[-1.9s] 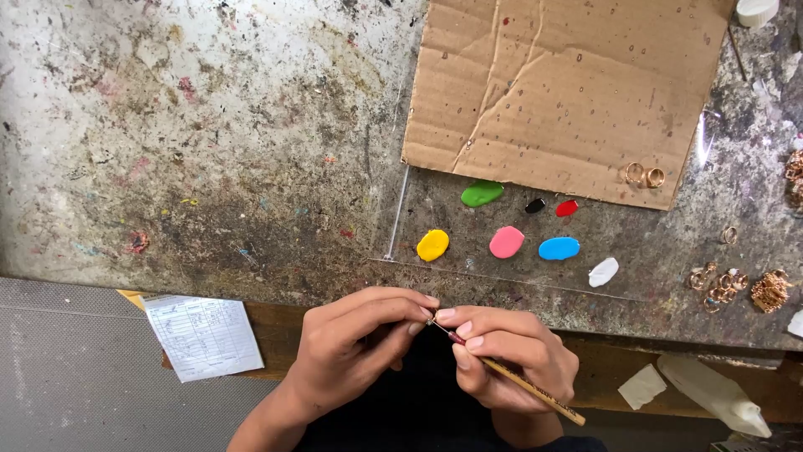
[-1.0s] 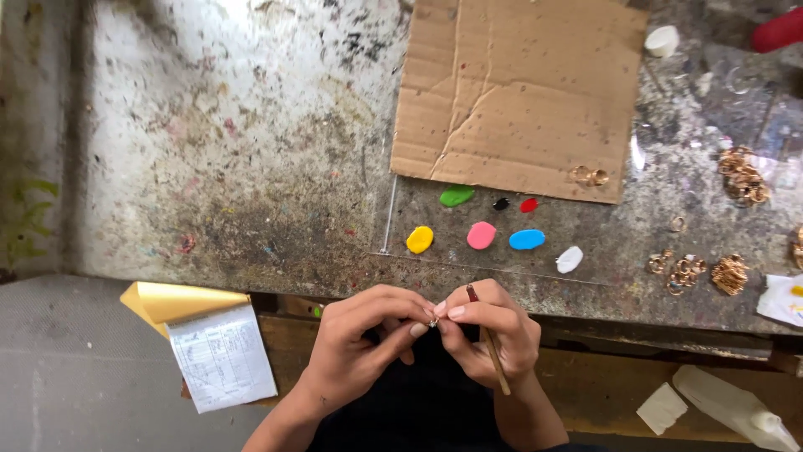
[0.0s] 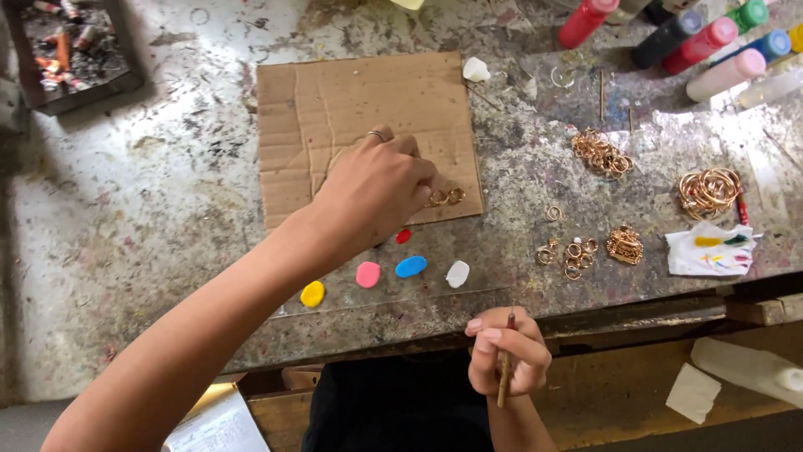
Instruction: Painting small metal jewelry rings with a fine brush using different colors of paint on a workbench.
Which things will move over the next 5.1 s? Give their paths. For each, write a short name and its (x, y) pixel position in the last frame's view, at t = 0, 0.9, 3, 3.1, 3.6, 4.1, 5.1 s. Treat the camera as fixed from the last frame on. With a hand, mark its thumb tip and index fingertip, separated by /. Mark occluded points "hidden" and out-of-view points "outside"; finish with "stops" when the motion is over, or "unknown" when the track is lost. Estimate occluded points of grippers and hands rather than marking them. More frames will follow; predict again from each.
fine wooden-handled brush: (506, 358) (506, 356) (598, 318) (574, 302) (580, 286) (568, 276) (585, 222)
left hand: (418, 181)/(423, 193) (406, 183)/(419, 197) (344, 368)/(336, 346) (354, 378)/(342, 348) (409, 410)/(399, 408) (364, 390)/(374, 412) (358, 361)/(362, 363)
right hand: (485, 337)/(492, 338) (490, 340)/(493, 338) (611, 300)/(605, 288) (574, 280)/(579, 270) (580, 268)/(583, 252) (548, 269)/(561, 252) (586, 212)/(585, 196)

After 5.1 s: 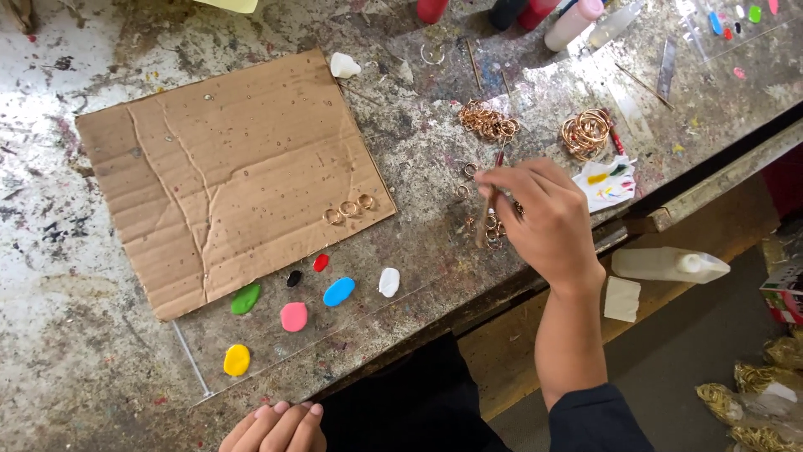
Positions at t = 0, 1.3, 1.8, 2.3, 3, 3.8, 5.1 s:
fine wooden-handled brush: (489, 198) (515, 235) (524, 236) (518, 236) (415, 364) (335, 416) (326, 415)
small gold ring: hidden hidden hidden (496, 224) (372, 352) (296, 415) (291, 421)
left hand: (312, 409)/(317, 409) (310, 414)/(316, 409) (310, 412)/(313, 410) (309, 414)/(313, 412) (318, 400)/(322, 396) (299, 420)/(293, 420) (287, 419)/(279, 418)
right hand: (488, 188)/(482, 174) (515, 225)/(499, 221) (513, 229)/(511, 219) (501, 231)/(505, 219) (409, 367)/(405, 359) (311, 422)/(323, 418) (303, 420)/(314, 416)

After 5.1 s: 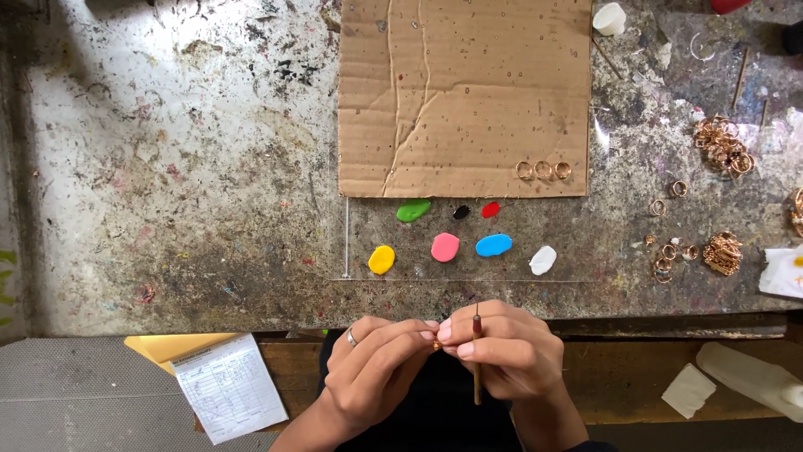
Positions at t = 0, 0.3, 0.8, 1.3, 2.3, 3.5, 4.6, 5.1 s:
fine wooden-handled brush: (477, 355) (479, 362) (530, 385) (536, 317) (524, 314) (521, 314) (566, 294) (511, 302)
small gold ring: (437, 343) (439, 351) (404, 332) (404, 330) (406, 326) (408, 326) (402, 329) (402, 331)
left hand: (429, 339)/(425, 335) (431, 349)/(430, 342) (394, 337)/(398, 331) stops
right hand: (449, 347)/(467, 350) (478, 369)/(471, 364) (492, 350)/(489, 338) (501, 301)/(511, 297) (491, 296)/(501, 297) (488, 296)/(497, 297) (532, 274)/(547, 277) (481, 282)/(490, 287)

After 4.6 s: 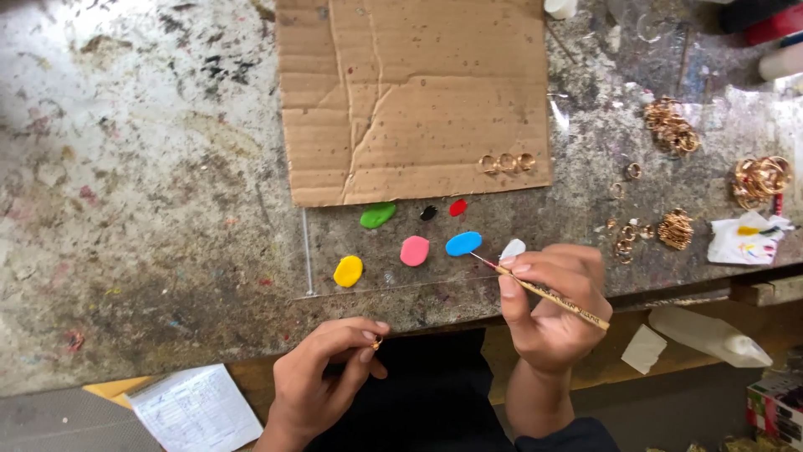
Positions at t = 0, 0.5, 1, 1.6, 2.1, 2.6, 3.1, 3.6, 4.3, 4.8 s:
fine wooden-handled brush: (541, 291) (488, 307) (487, 297) (482, 296) (500, 310) (463, 359) (456, 353) stops
right hand: (506, 273)/(521, 276) (456, 289)/(466, 293) (456, 278)/(467, 283) (454, 278)/(461, 282) (463, 294)/(477, 293) (413, 346)/(418, 349) (403, 336)/(408, 340) stops

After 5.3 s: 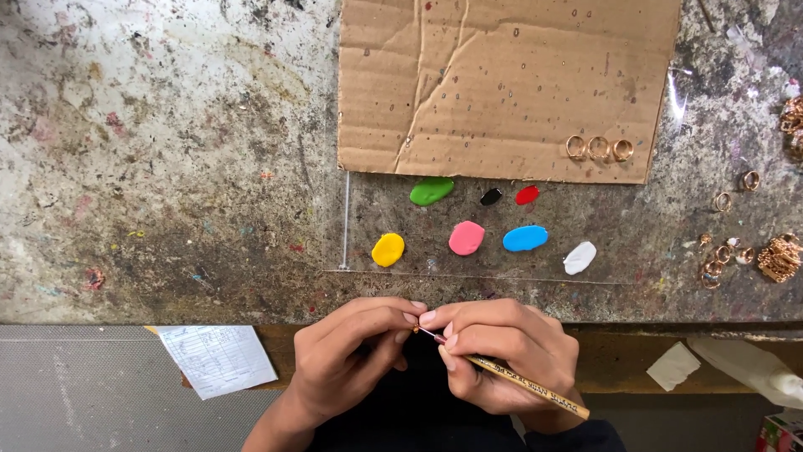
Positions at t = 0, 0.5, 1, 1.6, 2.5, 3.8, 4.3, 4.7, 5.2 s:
fine wooden-handled brush: (504, 373) (504, 373) (501, 372) (499, 373) (533, 397) (562, 336) (521, 387) (504, 380) (496, 378)
left hand: (404, 330)/(409, 320) (405, 329)/(410, 321) (404, 330)/(412, 320) (404, 330)/(412, 321) (402, 335)/(408, 329) (420, 343)/(400, 345) (405, 332)/(400, 328) (412, 323)/(399, 323) (409, 321)/(399, 322)
right hand: (446, 340)/(448, 346) (445, 343)/(448, 346) (444, 344)/(447, 345) (441, 343)/(445, 346) (489, 366)/(482, 356) (507, 299)/(519, 302) (460, 359)/(465, 365) (447, 348)/(451, 353) (441, 348)/(446, 347)

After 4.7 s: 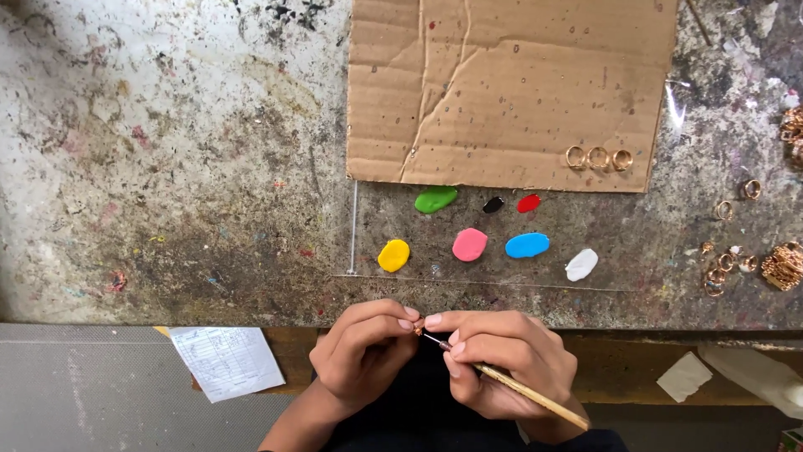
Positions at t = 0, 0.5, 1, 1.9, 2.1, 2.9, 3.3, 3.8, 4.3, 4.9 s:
fine wooden-handled brush: (506, 380) (498, 379) (499, 377) (498, 376) (502, 375) (530, 397) (547, 411) (601, 318) (544, 297) (515, 378)
small gold ring: (418, 328) (418, 327) (418, 327) (419, 326) (419, 327) (411, 349) (418, 347) (416, 356) (422, 336) (421, 318)
left hand: (417, 325)/(405, 325) (415, 323)/(405, 324) (415, 324)/(404, 324) (414, 324)/(404, 323) (414, 324)/(406, 323) (427, 356)/(409, 352) (419, 360)/(402, 343) (405, 348)/(411, 346) (412, 347)/(417, 340) (407, 330)/(411, 319)
right hand: (451, 349)/(455, 354) (445, 349)/(450, 348) (448, 346)/(449, 347) (447, 347)/(448, 346) (448, 347)/(454, 346) (472, 369)/(479, 362) (490, 368)/(503, 370) (548, 283)/(564, 284) (499, 270)/(504, 266) (459, 347)/(469, 349)

